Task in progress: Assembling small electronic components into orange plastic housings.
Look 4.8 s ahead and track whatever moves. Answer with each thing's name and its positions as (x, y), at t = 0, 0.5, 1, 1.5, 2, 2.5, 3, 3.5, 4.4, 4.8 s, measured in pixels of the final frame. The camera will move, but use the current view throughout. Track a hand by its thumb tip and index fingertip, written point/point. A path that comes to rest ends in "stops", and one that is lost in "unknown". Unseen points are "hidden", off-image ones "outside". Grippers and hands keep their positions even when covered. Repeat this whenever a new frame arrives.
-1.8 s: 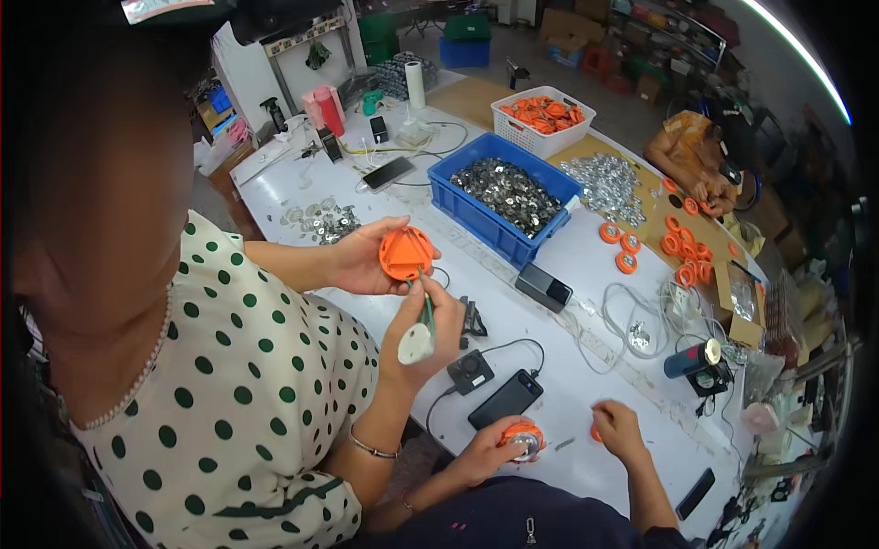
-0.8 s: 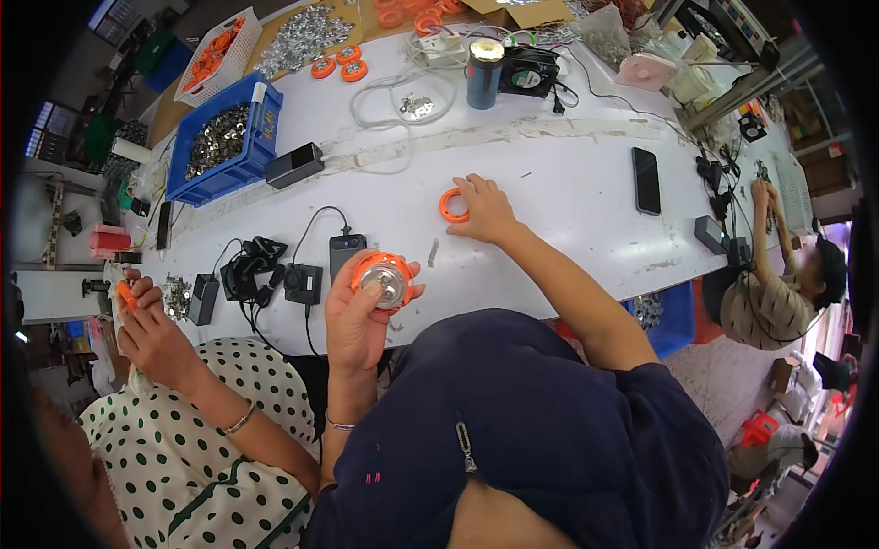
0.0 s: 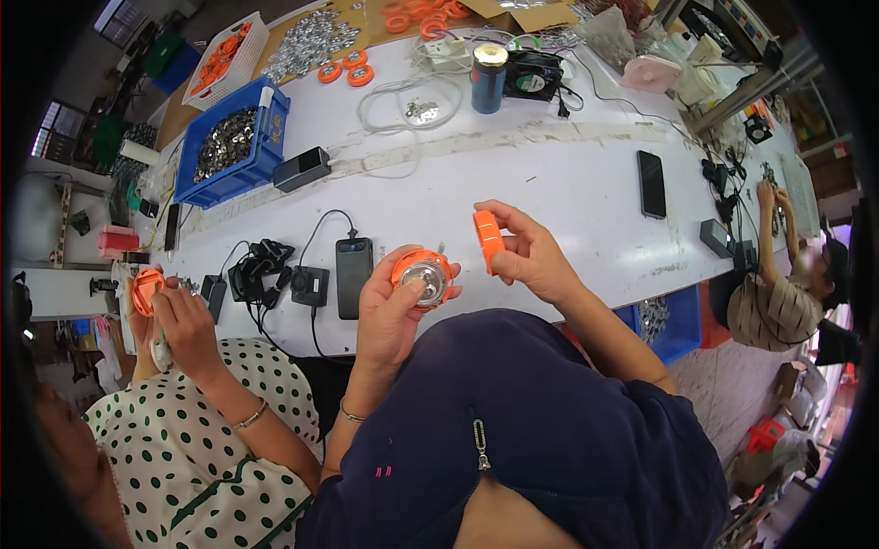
orange light housing with silver reflector: (422, 279) (423, 285) (428, 287) (428, 287) (426, 283) (429, 287) (431, 287) (426, 275) (396, 286) (404, 283)
orange plastic ring cover: (489, 242) (474, 277) (434, 292) (433, 289) (438, 301) (433, 291) (434, 290) (513, 246) (501, 241) (495, 239)
left hand: (420, 279)/(420, 248) (419, 289)/(421, 252) (423, 284)/(424, 251) (422, 283)/(425, 247) (422, 285)/(426, 247) (410, 277)/(422, 247) (413, 276)/(422, 248) (417, 271)/(419, 240) (402, 282)/(401, 252) (407, 283)/(407, 256)
right hand: (486, 260)/(478, 212) (482, 326)/(466, 235) (443, 338)/(436, 248) (439, 343)/(431, 248) (450, 331)/(443, 255) (444, 321)/(434, 255) (446, 319)/(437, 254) (510, 260)/(522, 223) (412, 301)/(387, 276) (416, 302)/(398, 276)

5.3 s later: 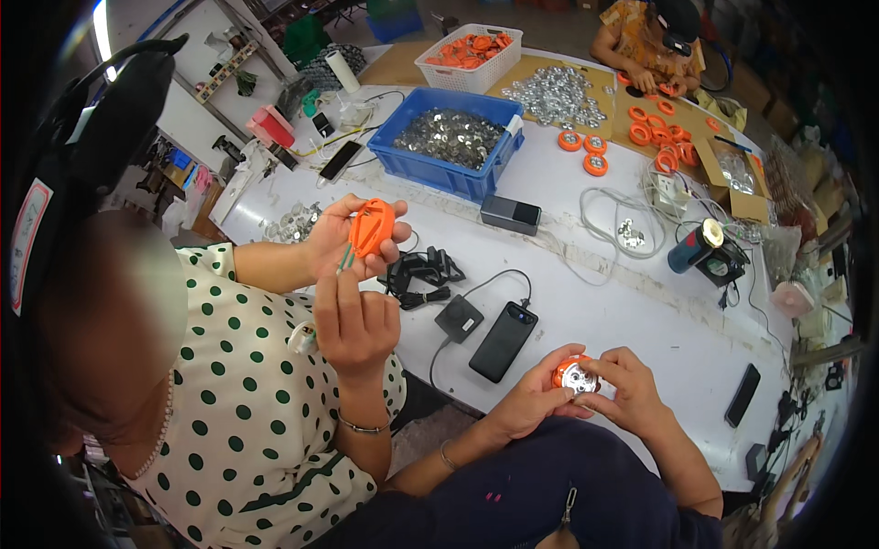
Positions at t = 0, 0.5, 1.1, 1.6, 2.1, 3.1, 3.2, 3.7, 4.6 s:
left hand: (573, 388)/(582, 349) (571, 389)/(580, 347) (571, 394)/(580, 349) (568, 394)/(579, 352) (567, 394)/(579, 354) (572, 392)/(583, 350) (573, 392)/(583, 350) (577, 383)/(584, 351) (559, 403)/(572, 348)
right hand: (581, 400)/(584, 362) (577, 405)/(582, 364) (577, 405)/(582, 368) (573, 405)/(577, 368) (575, 407)/(577, 374) (580, 403)/(587, 366) (580, 402)/(588, 366) (584, 378)/(588, 356) (581, 382)/(579, 376)

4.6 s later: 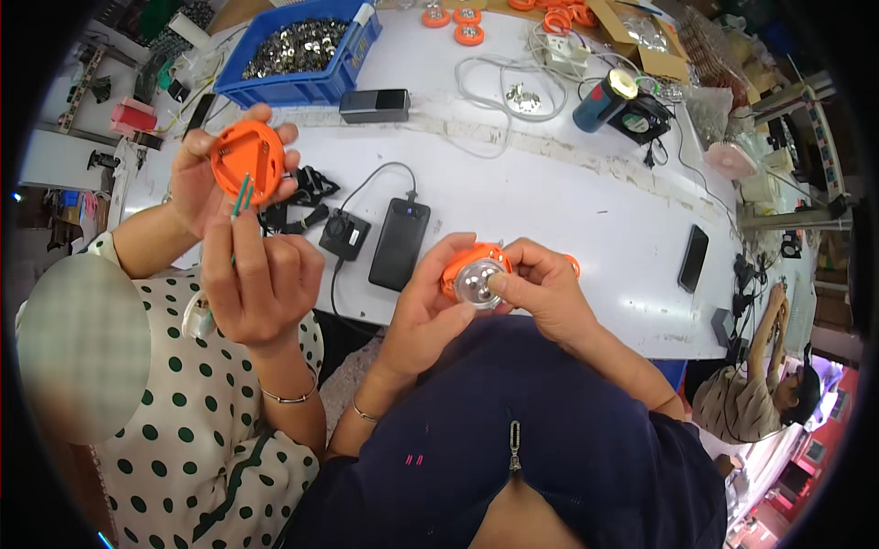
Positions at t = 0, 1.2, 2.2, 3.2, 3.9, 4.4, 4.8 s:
orange light housing with silver reflector: (478, 277) (472, 266) (466, 268) (465, 268) (464, 263) (469, 262) (472, 261)
clear round plastic lens: (481, 283) (476, 268) (470, 267) (469, 268) (469, 262) (475, 261) (480, 261)
left hand: (470, 307)/(470, 235) (464, 276)/(463, 225) (445, 263)/(460, 233) (449, 266)/(459, 232) (446, 260)/(456, 226) stops
right hand: (492, 274)/(490, 267) (481, 265)/(483, 263) (471, 251)/(474, 266) (477, 253)/(476, 266) (483, 272)/(476, 265) (491, 271)/(485, 267) (495, 273)/(486, 257)

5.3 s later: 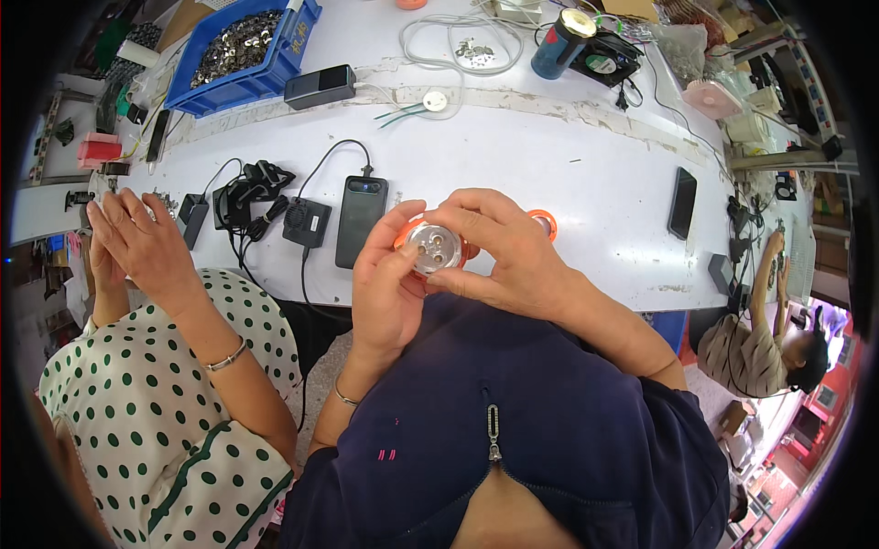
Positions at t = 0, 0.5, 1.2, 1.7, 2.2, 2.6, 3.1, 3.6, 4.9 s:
orange light housing with silver reflector: (431, 244) (436, 247) (440, 243) (446, 241) (450, 242) (449, 248) (449, 251) (451, 251) (439, 233)
clear round plastic lens: (435, 248) (436, 247) (554, 171) (554, 182) stops
left hand: (409, 244)/(418, 206) (398, 236)/(430, 206) (420, 237)/(432, 200) (426, 232)/(440, 199) (441, 255)/(436, 198) (440, 260)/(439, 206) (443, 268)/(437, 210) (451, 270)/(440, 206) (430, 242)/(426, 204)
right hand: (444, 279)/(431, 223) (446, 270)/(443, 216) (552, 161)/(552, 162) (493, 199)/(478, 185) (465, 239)/(457, 217) (465, 238)/(453, 221) (467, 255)/(450, 221) (473, 258)/(453, 221) (451, 253)/(434, 235)

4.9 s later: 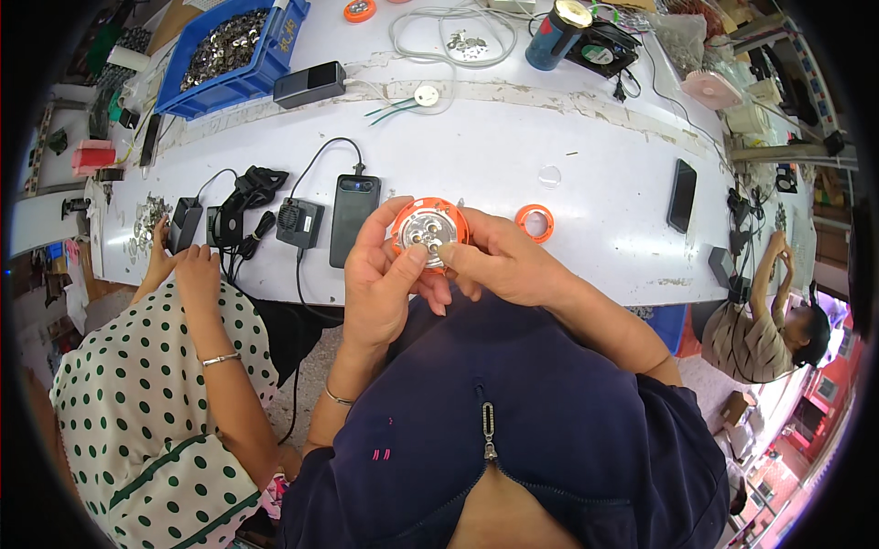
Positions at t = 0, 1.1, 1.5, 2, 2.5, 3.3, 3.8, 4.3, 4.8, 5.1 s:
orange light housing with silver reflector: (430, 235) (437, 240) (444, 253) (444, 260) (448, 257) (443, 243) (443, 240) (447, 244) stops
left hand: (420, 245)/(416, 204) (437, 258)/(422, 207) (444, 279)/(425, 217) (446, 284)/(427, 222) (448, 279)/(432, 221) (435, 241)/(440, 221) (436, 237)/(443, 219) (443, 246)/(444, 220) (447, 259)/(443, 221) (446, 261)/(443, 221)
right hand: (442, 256)/(425, 236) (453, 257)/(433, 234) (453, 263)/(436, 239) (456, 254)/(438, 247) (459, 241)/(443, 243) (452, 226)/(441, 234) (454, 250)/(438, 231) (458, 259)/(440, 237) (466, 266)/(444, 240) (466, 267)/(443, 240)

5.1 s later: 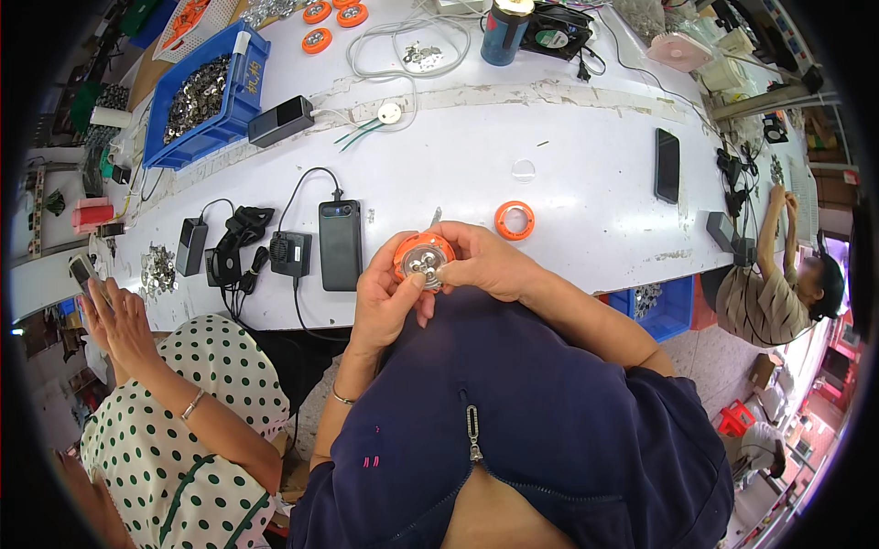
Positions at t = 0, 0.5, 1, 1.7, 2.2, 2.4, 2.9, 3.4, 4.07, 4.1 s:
orange light housing with silver reflector: (424, 261) (425, 262) (424, 261) (399, 253) (416, 252) (420, 250) (430, 251) (435, 261) (446, 284) (445, 283)
clear round plastic lens: (523, 169) (523, 169) (523, 169) (523, 169) (523, 169) (523, 171) (434, 253) (437, 266) (445, 283) (444, 282)
left hand: (422, 272)/(416, 234) (426, 276)/(417, 236) (426, 277)/(416, 236) (398, 264)/(392, 230) (415, 262)/(411, 229) (420, 262)/(415, 227) (431, 263)/(429, 225) (433, 274)/(433, 233) (431, 299)/(439, 241) (431, 301)/(439, 242)
right hand: (440, 275)/(417, 252) (428, 282)/(412, 259) (441, 276)/(418, 257) (525, 227)/(531, 197) (516, 175)/(526, 152) (519, 179)/(528, 154) (447, 279)/(421, 230) (452, 286)/(427, 245) (457, 317)/(435, 260) (457, 317)/(436, 261)

